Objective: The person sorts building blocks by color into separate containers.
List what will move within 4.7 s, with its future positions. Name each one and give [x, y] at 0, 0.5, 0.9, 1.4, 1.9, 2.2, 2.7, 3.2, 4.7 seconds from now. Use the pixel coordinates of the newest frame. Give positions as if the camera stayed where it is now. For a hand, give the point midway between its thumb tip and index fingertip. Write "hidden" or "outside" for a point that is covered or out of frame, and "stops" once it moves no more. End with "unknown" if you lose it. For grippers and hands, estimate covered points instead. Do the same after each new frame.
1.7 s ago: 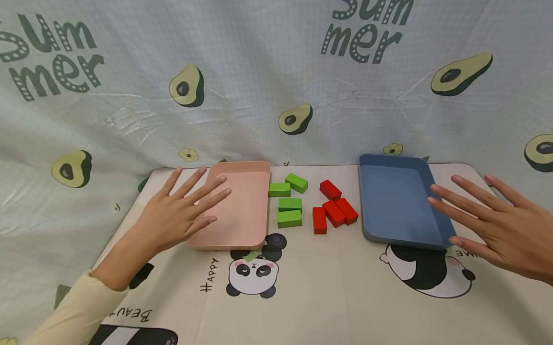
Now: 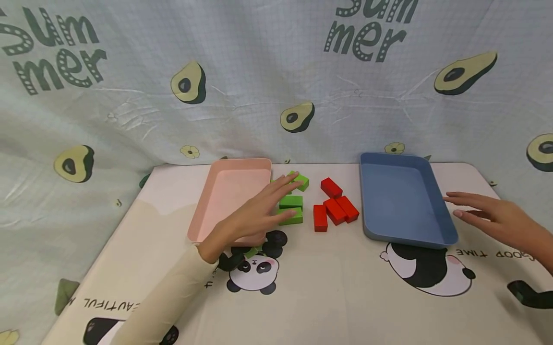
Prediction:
red block: [321, 218] [321, 218] [321, 218] [321, 218] [321, 218] [321, 218] [321, 219] [326, 219] [343, 214]
left hand: [296, 198] [305, 194] [314, 202] [319, 212] [319, 217] [319, 218] [319, 219] [324, 219] [341, 212]
right hand: [445, 205] [444, 199] [437, 204] [434, 205] [433, 203] [432, 205] stops

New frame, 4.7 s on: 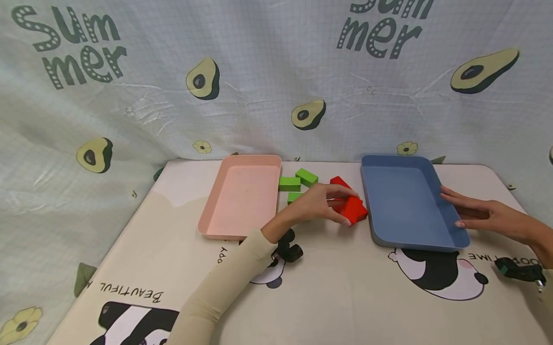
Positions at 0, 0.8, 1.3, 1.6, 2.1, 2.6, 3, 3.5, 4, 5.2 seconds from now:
red block: [352, 211] [368, 207] [376, 204] [383, 201] [394, 195] [405, 192] [407, 188] [410, 182] [410, 178] [418, 216]
left hand: [350, 210] [366, 208] [374, 204] [380, 201] [392, 195] [404, 192] [406, 187] [409, 182] [409, 177] [417, 217]

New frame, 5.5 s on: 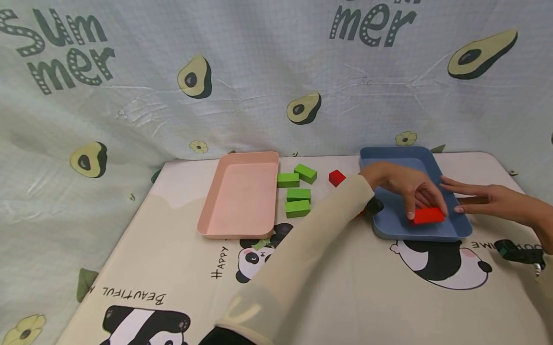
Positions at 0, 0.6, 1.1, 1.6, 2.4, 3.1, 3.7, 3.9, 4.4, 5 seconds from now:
left hand: [426, 217] [425, 208] [383, 184] [351, 190] [337, 197] [337, 196] [338, 196] [340, 198] [340, 202] [338, 208]

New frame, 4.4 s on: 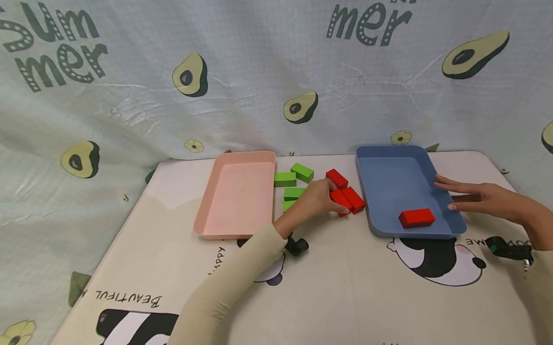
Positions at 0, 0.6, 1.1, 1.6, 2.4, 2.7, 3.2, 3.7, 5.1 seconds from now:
red block: [340, 201] [336, 207] [334, 210] [335, 210] [336, 207] [337, 205] [343, 195] [347, 195] [368, 191]
left hand: [337, 201] [336, 207] [332, 209] [333, 211] [334, 209] [336, 208] [343, 198] [348, 197] [367, 191]

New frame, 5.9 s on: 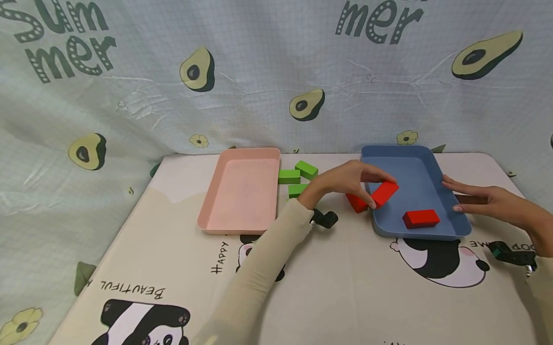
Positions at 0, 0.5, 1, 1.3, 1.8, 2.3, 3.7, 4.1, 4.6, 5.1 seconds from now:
red block: [385, 194] [394, 193] [400, 195] [410, 195] [422, 196] [424, 200] [420, 191] [416, 197] stops
left hand: [383, 194] [392, 194] [399, 195] [409, 196] [421, 197] [421, 201] [418, 193] [415, 196] [419, 189] [406, 174]

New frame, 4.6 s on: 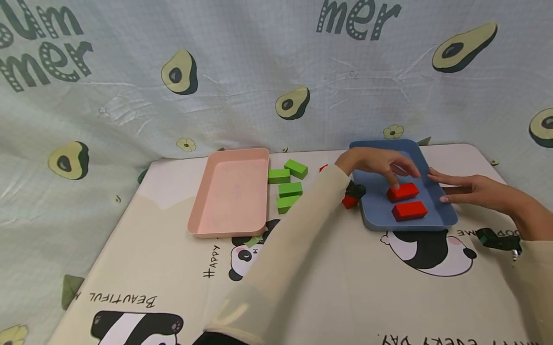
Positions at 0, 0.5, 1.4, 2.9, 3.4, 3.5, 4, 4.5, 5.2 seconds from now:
red block: [349, 201] [349, 201] [349, 201] [349, 201] [345, 196] [346, 197] [342, 206] [341, 208] [339, 211]
left hand: [405, 183] [392, 169] [344, 181] [339, 193] [345, 194] [346, 195] [344, 204] [342, 210] [340, 213]

